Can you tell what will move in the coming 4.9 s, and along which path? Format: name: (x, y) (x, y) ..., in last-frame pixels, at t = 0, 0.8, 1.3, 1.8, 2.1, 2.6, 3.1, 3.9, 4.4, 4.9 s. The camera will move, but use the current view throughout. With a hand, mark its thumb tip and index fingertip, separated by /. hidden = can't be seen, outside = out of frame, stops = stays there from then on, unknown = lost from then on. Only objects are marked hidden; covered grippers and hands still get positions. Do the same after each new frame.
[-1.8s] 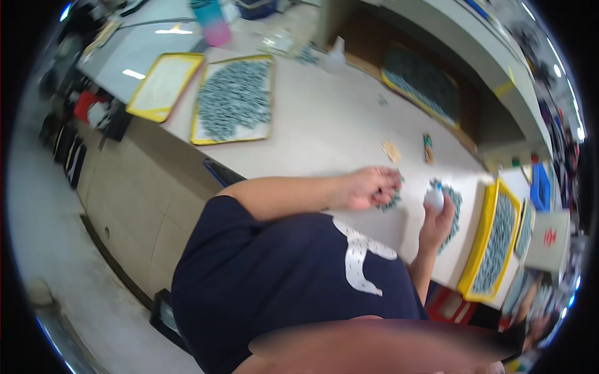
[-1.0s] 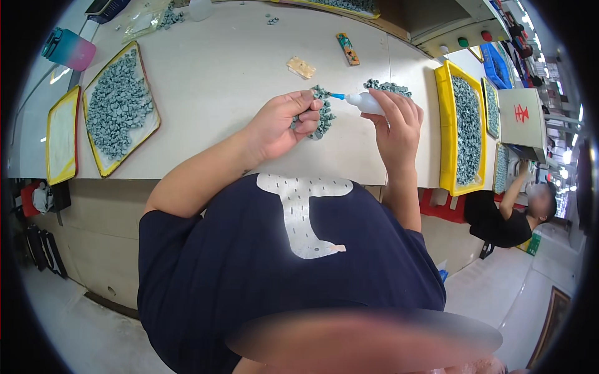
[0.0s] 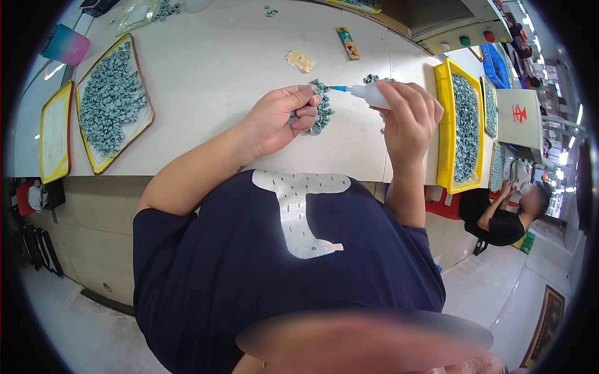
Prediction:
white glue bottle with blue nozzle: (373, 93) (362, 84) stops
handful of small teal plastic parts: (293, 117) (291, 118) (290, 119) (291, 121) (293, 122) (297, 135) (285, 133) (291, 138) (282, 117) (282, 111)
small teal plastic stem piece: (317, 90) hidden hidden hidden hidden (331, 118) (316, 110) (323, 119) (311, 86) (306, 81)
small teal plastic cap piece: hidden hidden hidden (353, 92) (326, 89) (271, 58) (268, 63) (264, 69) (289, 77) (317, 88)
left hand: (310, 88)/(314, 97) (309, 88)/(312, 98) (309, 92)/(313, 98) (312, 89)/(315, 102) (311, 89)/(318, 103) (325, 105)/(327, 119) (306, 97)/(314, 112) (316, 108)/(323, 121) (301, 77)/(308, 89) (298, 74)/(303, 80)
right hand: (382, 99)/(382, 82) (377, 84)/(380, 71) (371, 89)/(368, 78) (363, 98)/(357, 86) (330, 98)/(331, 88) (335, 85)/(331, 73) (274, 60)/(277, 57) (274, 71)/(273, 63) (301, 64)/(298, 56) (320, 90)/(318, 81)

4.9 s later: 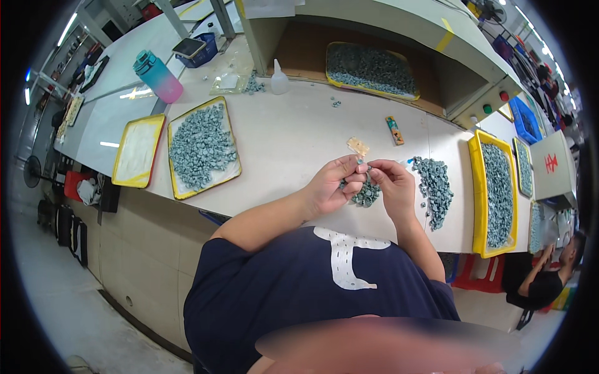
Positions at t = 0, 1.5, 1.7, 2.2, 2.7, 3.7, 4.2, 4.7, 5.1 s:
handful of small teal plastic parts: (343, 184) (346, 171) stops
left hand: (355, 157)/(359, 162) (359, 165)/(365, 169) (360, 165)/(363, 170) (361, 169)/(361, 168) (360, 166)/(364, 165) (362, 168)/(363, 166) (360, 166)/(362, 164) stops
right hand: (371, 170)/(370, 163) (367, 179)/(376, 177) (367, 179)/(376, 178) (369, 176)/(374, 168) (372, 174)/(377, 170) (368, 174)/(374, 172) (370, 174)/(372, 162) (373, 174)/(371, 164) (370, 174)/(374, 168)

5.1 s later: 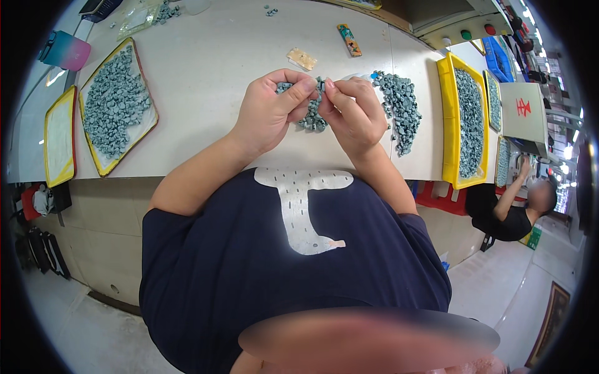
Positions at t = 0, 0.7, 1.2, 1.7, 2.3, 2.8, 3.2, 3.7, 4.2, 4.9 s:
white glue bottle with blue nozzle: (358, 78) (358, 78) (358, 78) (358, 78) (358, 78) (355, 84) (373, 90) (371, 92) (376, 98) (381, 95)
handful of small teal plastic parts: (284, 88) (282, 92) (283, 96) (284, 95) (288, 94) (294, 106) (292, 111) (292, 111) (292, 113) (295, 100)
small teal plastic cap piece: (323, 86) (323, 89) (325, 91) (324, 90) (324, 100) hidden hidden hidden hidden hidden
left hand: (308, 80)/(311, 84) (309, 87)/(310, 89) (310, 93)/(308, 91) (312, 91)/(311, 91) (294, 78)/(308, 78) (306, 79)/(321, 90) (304, 79)/(319, 88) (307, 81)/(321, 79) (311, 84)/(318, 78) (311, 84)/(316, 81)
right hand: (321, 93)/(328, 85) (317, 94)/(325, 85) (318, 97)/(328, 86) (320, 93)/(326, 87) (326, 108)/(328, 101) (344, 90)/(360, 82) (356, 92)/(367, 76) (348, 98)/(366, 77) (351, 103)/(371, 76) (370, 101)/(382, 84)

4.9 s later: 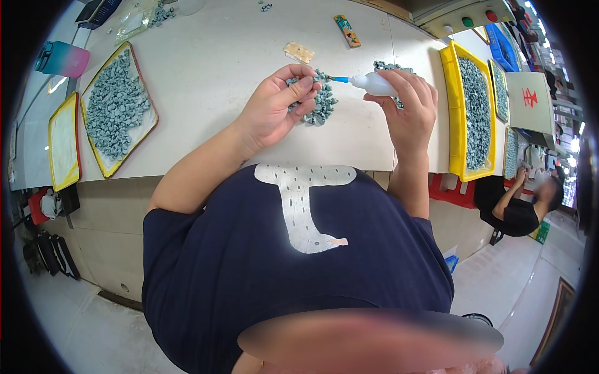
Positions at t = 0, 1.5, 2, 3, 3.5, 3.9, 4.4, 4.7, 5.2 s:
white glue bottle with blue nozzle: (376, 84) (358, 77) stops
handful of small teal plastic parts: (292, 93) (292, 88) (297, 90) (298, 91) (297, 92) (296, 92) (293, 94) (292, 101) (295, 107)
small teal plastic stem piece: (315, 79) (318, 82) (321, 88) (326, 90) (326, 93) stops
small teal plastic cap piece: hidden hidden (386, 88) (333, 90) (332, 95) stops
left hand: (307, 77)/(313, 74) (309, 82)/(313, 76) (312, 87)/(318, 82) (315, 90)/(323, 87) (316, 93)/(321, 89) (316, 92)/(321, 88) (317, 94)/(321, 93) stops
right hand: (370, 92)/(381, 74) (345, 89)/(357, 70) (392, 93)/(392, 86) (337, 99)/(341, 89) (335, 100)/(332, 92) (336, 100)/(340, 91) (331, 100)/(337, 100) stops

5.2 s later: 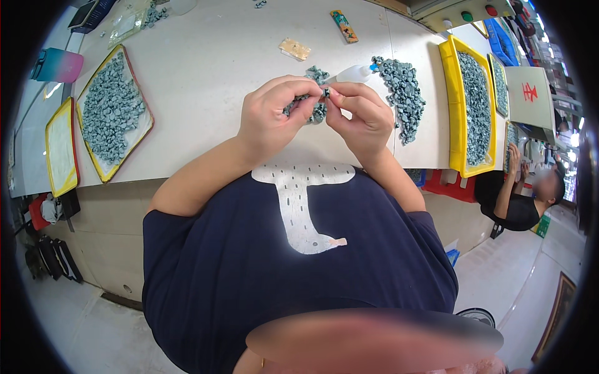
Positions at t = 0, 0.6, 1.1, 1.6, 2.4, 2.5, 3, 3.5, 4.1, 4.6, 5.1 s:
white glue bottle with blue nozzle: (355, 75) (355, 75) (355, 75) (355, 75) (376, 78) (375, 78) (370, 76) (371, 74) (368, 79) stops
handful of small teal plastic parts: (291, 106) (290, 98) (281, 86) (287, 106) (289, 96) (289, 96) (288, 96) (288, 96) (288, 98) (292, 102) (292, 102)
small teal plastic stem piece: hidden hidden hidden (314, 78) (316, 78) (316, 78) (314, 77) (315, 77) (315, 79) (320, 84) (323, 88)
small teal plastic cap piece: hidden hidden hidden hidden hidden hidden hidden hidden hidden (389, 109) (364, 92)
left hand: (313, 97)/(316, 90) (318, 98)/(317, 89) (300, 72)/(317, 68) (304, 74)/(317, 73) (304, 79)/(312, 73) (304, 78)/(311, 71) (303, 74)/(312, 71) (304, 76)/(313, 73) (303, 78)/(311, 74) (307, 82)/(315, 79) (311, 86)/(319, 81)
right hand: (326, 98)/(332, 98) (331, 98)/(334, 90) (326, 97)/(329, 89) (346, 81)/(376, 65) (371, 83)/(382, 65) (374, 83)/(382, 65) (379, 82)/(380, 64) (385, 79)/(385, 62) (360, 88)/(371, 72) (394, 116)/(392, 110) (369, 100)/(367, 89)

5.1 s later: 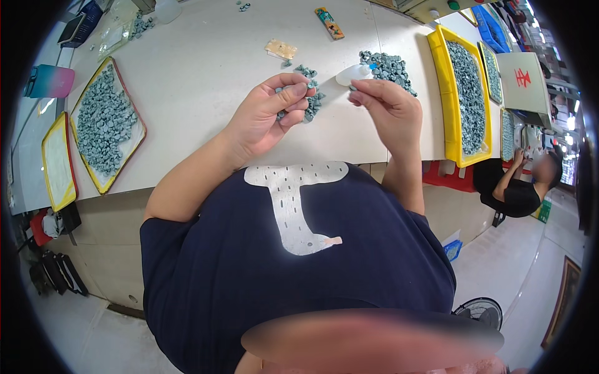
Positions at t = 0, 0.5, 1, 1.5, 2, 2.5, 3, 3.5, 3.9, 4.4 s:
handful of small teal plastic parts: (280, 103) (277, 93) (276, 93) (275, 100) (274, 95) (275, 96) (275, 98) (274, 99) (274, 87) hidden
small teal plastic cap piece: (352, 88) (316, 84) (315, 87) (317, 89) (325, 85) (319, 89) (318, 93) (317, 88) (313, 83) hidden
left hand: (298, 85)/(306, 80) (297, 83)/(305, 82) (299, 88)/(305, 86) (303, 93)/(304, 86) (301, 89)/(305, 81) (302, 93)/(306, 85) (302, 99)/(304, 93) (302, 93)/(300, 84) (300, 80)/(304, 82) (289, 71)/(301, 73)
right hand: (358, 96)/(355, 84) (322, 90)/(322, 79) (317, 93)/(321, 87) (317, 96)/(322, 92) (323, 93)/(330, 87) (318, 94)/(324, 90) (315, 102)/(320, 95) (315, 100)/(317, 92) (314, 95)/(315, 82) (380, 83)/(379, 72)

